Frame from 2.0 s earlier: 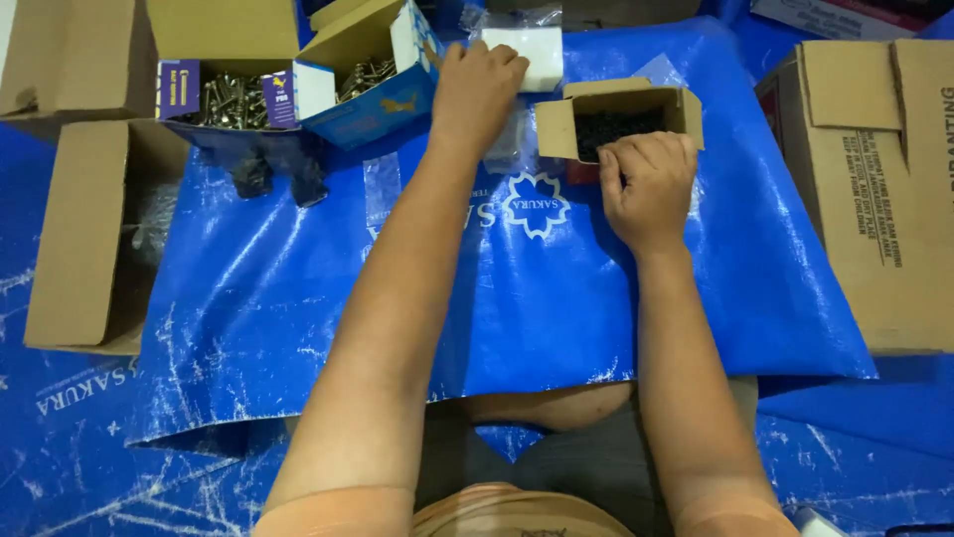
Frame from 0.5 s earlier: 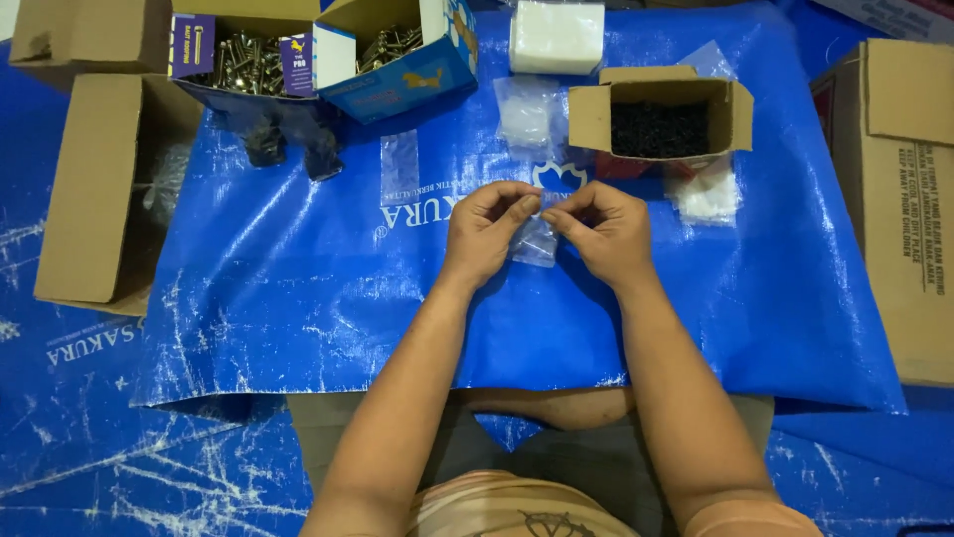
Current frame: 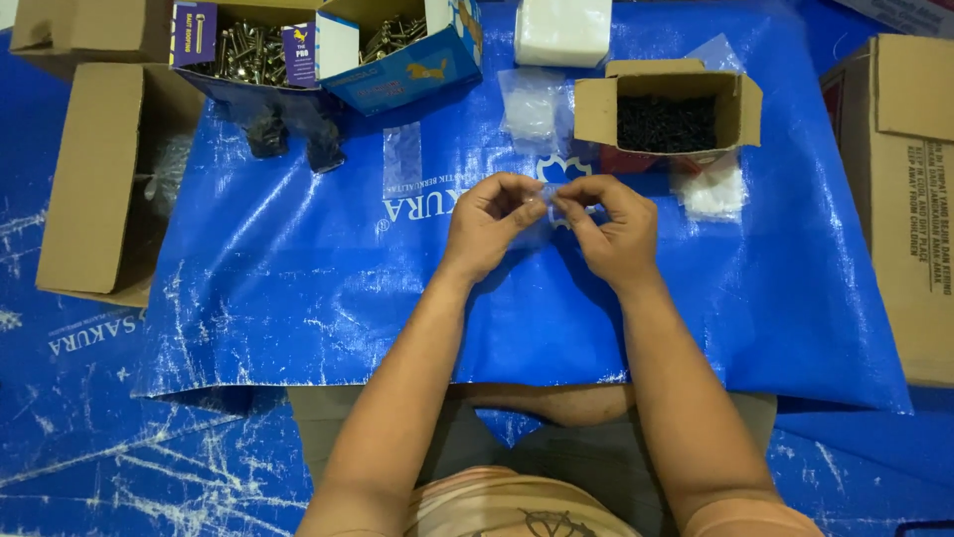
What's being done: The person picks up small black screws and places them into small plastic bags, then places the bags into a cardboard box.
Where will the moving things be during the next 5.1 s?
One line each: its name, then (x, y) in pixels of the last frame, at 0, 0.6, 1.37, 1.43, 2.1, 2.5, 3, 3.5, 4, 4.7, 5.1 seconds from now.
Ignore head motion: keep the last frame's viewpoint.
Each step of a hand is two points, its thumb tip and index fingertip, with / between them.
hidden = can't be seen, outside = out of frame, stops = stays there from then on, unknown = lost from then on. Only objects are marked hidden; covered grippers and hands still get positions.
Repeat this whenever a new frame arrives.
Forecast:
small clear plastic bag: (546, 212) (551, 207) (543, 217) (541, 217) (553, 209) (558, 214) (542, 239) (541, 224) (530, 208) stops
left hand: (547, 207)/(538, 189) (562, 219)/(561, 185) (564, 234)/(562, 202) (563, 233)/(562, 201) (536, 209)/(566, 199) (551, 227)/(574, 208) (576, 264)/(569, 232) (571, 246)/(563, 223) (564, 233)/(554, 193) stops
right hand: (561, 197)/(560, 192) (564, 203)/(567, 203) (552, 222)/(546, 219) (553, 220)/(546, 216) (575, 207)/(564, 208) (586, 212)/(567, 220) (540, 257)/(542, 234) (625, 156)/(636, 162) (641, 137)/(648, 101) (670, 148)/(651, 107) (673, 145)/(654, 123)

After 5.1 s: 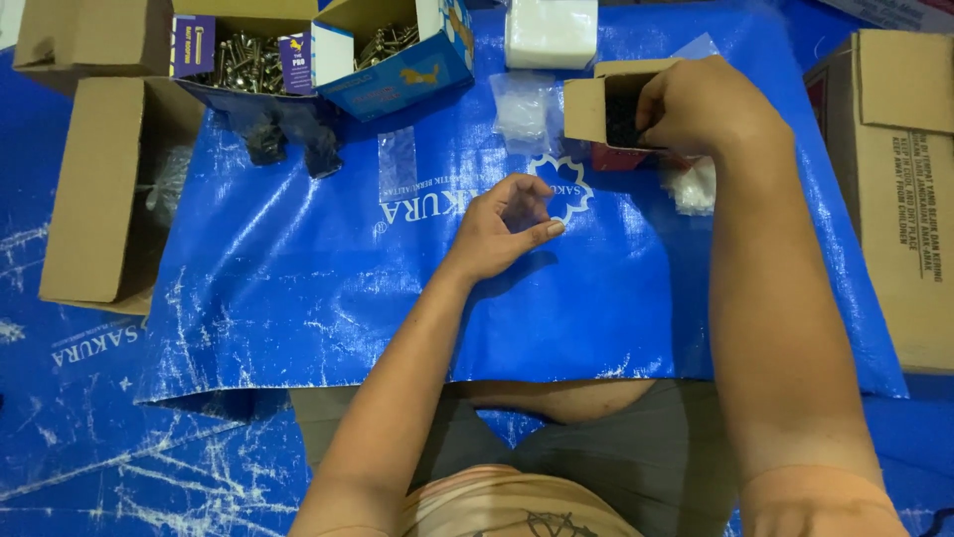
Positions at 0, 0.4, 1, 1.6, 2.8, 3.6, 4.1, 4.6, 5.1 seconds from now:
left hand: (561, 232)/(551, 197) (561, 231)/(552, 194) (561, 232)/(552, 195) (563, 232)/(553, 194) (560, 225)/(553, 208) (573, 247)/(562, 209) stops
right hand: (665, 146)/(646, 125) (665, 137)/(650, 101) (658, 142)/(648, 121) (651, 146)/(642, 128) (675, 111)/(675, 88) (564, 212)/(582, 187) (558, 216)/(572, 183) (565, 200)/(584, 177) (557, 198)/(578, 183)

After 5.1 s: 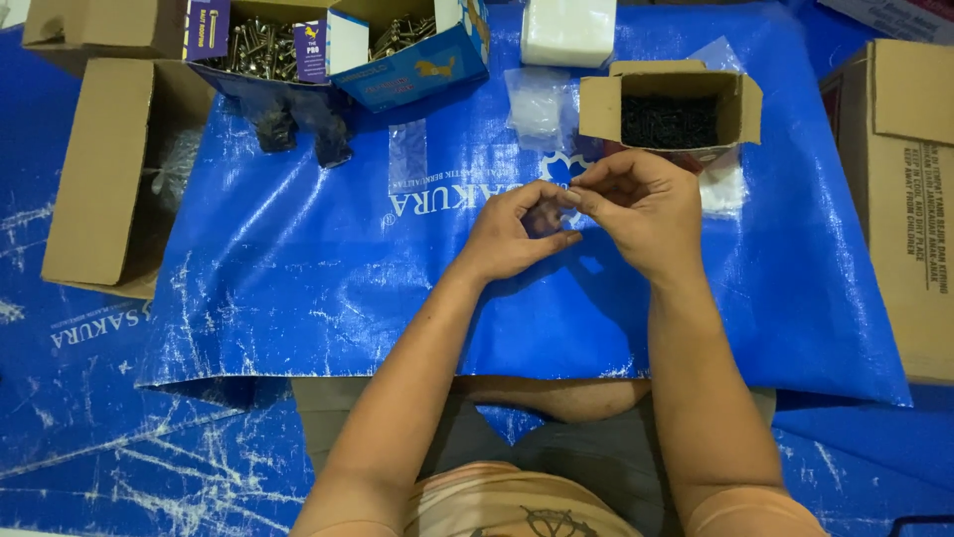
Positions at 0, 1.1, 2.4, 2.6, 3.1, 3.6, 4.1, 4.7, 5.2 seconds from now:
small clear plastic bag: (547, 218) (546, 216) (553, 181) (552, 180) (551, 183) stops
pinch of small black screws: (566, 191) hidden hidden hidden hidden hidden hidden hidden (539, 203)
left hand: (577, 240)/(573, 206) (576, 238)/(573, 207) (544, 188)/(548, 168) (545, 187)/(541, 174) (546, 184)/(542, 166) (556, 193)/(551, 173) (560, 198)/(564, 190) (556, 196)/(553, 174) (575, 217)/(556, 158)
right hand: (567, 195)/(588, 181) (579, 196)/(592, 174) (560, 178)/(617, 108) (568, 169)/(607, 117) (554, 187)/(580, 144) (571, 175)/(587, 139) (569, 177)/(594, 136) (573, 174)/(602, 126) (565, 169)/(593, 143)

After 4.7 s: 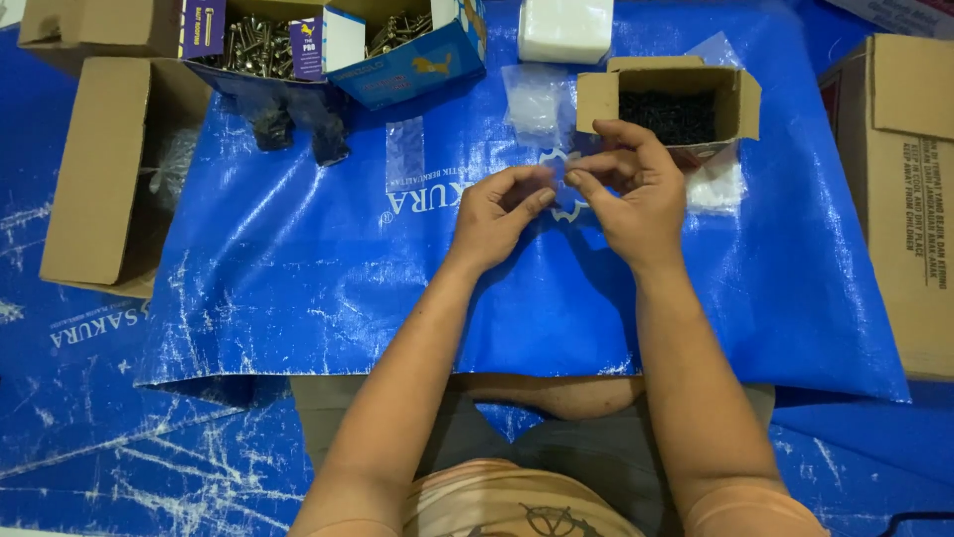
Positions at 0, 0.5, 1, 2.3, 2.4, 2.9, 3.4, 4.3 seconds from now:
left hand: (555, 195)/(552, 173) (575, 216)/(555, 157) (565, 209)/(553, 161) (554, 199)/(553, 150) (555, 199)/(552, 146) (566, 203)/(554, 152) stops
right hand: (572, 172)/(600, 125) (564, 167)/(592, 141) (562, 166)/(568, 162) (549, 183)/(568, 172) (547, 186)/(569, 174) (648, 130)/(664, 95) (650, 146)/(645, 102) (686, 151)/(663, 116)

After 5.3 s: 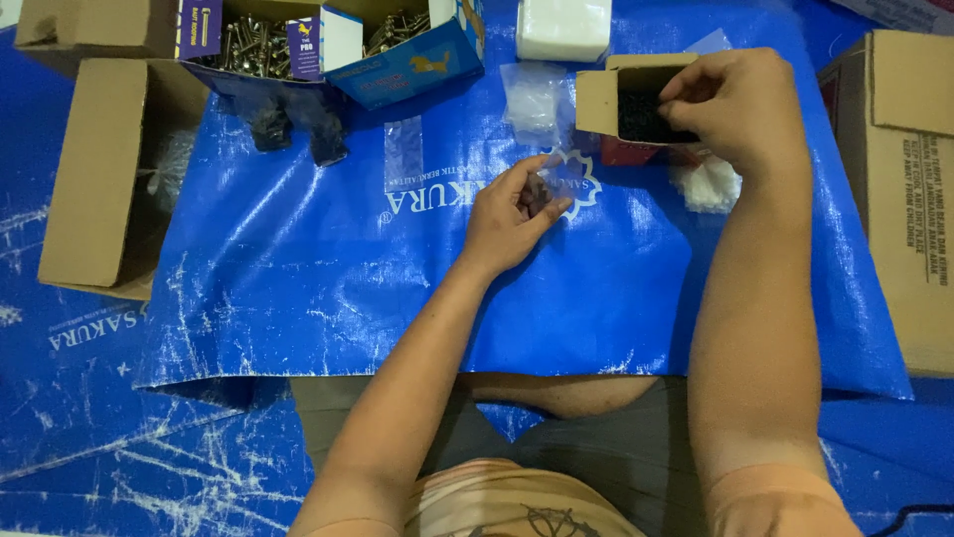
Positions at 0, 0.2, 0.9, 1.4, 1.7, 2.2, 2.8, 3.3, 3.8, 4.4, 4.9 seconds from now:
pinch of small black screws: hidden (686, 93) (589, 176) (582, 180) (587, 181) (584, 173) (579, 170) (583, 168) (580, 172) hidden hidden
left hand: (569, 206)/(556, 161) (572, 204)/(562, 163) (569, 202)/(553, 158) (569, 203)/(556, 159) (571, 204)/(555, 160) (570, 207)/(557, 159) (566, 208)/(558, 158) (566, 206)/(558, 157) (568, 204)/(559, 158) (570, 211)/(561, 159) (555, 194)/(561, 172)
right hand: (672, 112)/(675, 89) (692, 88)/(701, 71) (598, 173)/(616, 158) (587, 176)/(606, 156) (592, 167)/(611, 155) (590, 161)/(609, 152) (584, 164)/(602, 150) (588, 157)/(595, 145) (600, 163)/(599, 150) (598, 178)/(576, 154) (567, 188)/(613, 104)

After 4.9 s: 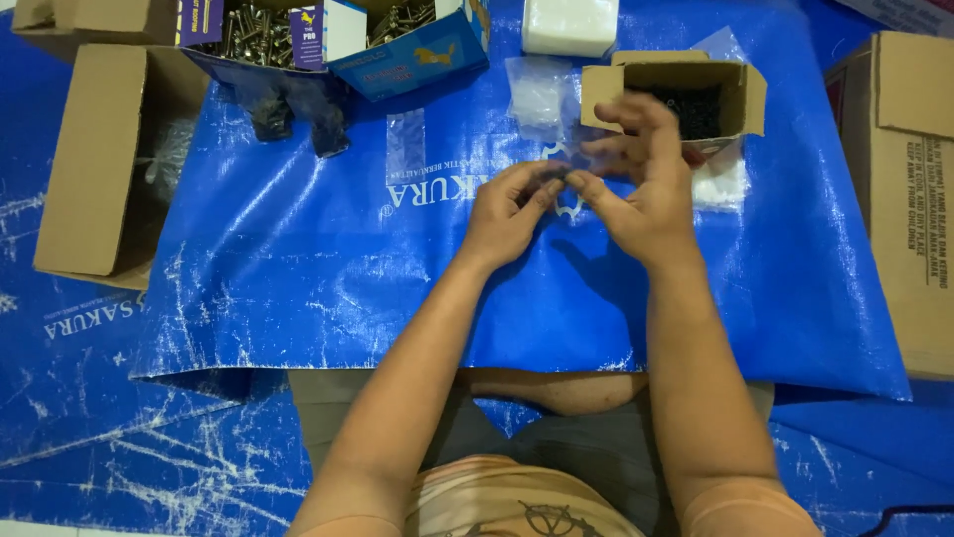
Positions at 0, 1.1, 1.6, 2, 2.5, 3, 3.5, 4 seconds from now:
small clear plastic bag: (553, 178) (542, 180) (538, 180) (534, 178) (538, 183) (541, 192) stops
left hand: (558, 190)/(564, 169) (566, 201)/(560, 152) (534, 164)/(534, 157) (561, 199)/(552, 155) (567, 202)/(559, 160) (569, 209)/(563, 167) stops
right hand: (571, 184)/(620, 100) (653, 124)/(670, 92) (641, 131)/(662, 87) (657, 138)/(656, 90) (669, 135)/(658, 96) (670, 109)/(667, 76) (665, 139)/(664, 89) (657, 140)/(655, 102)

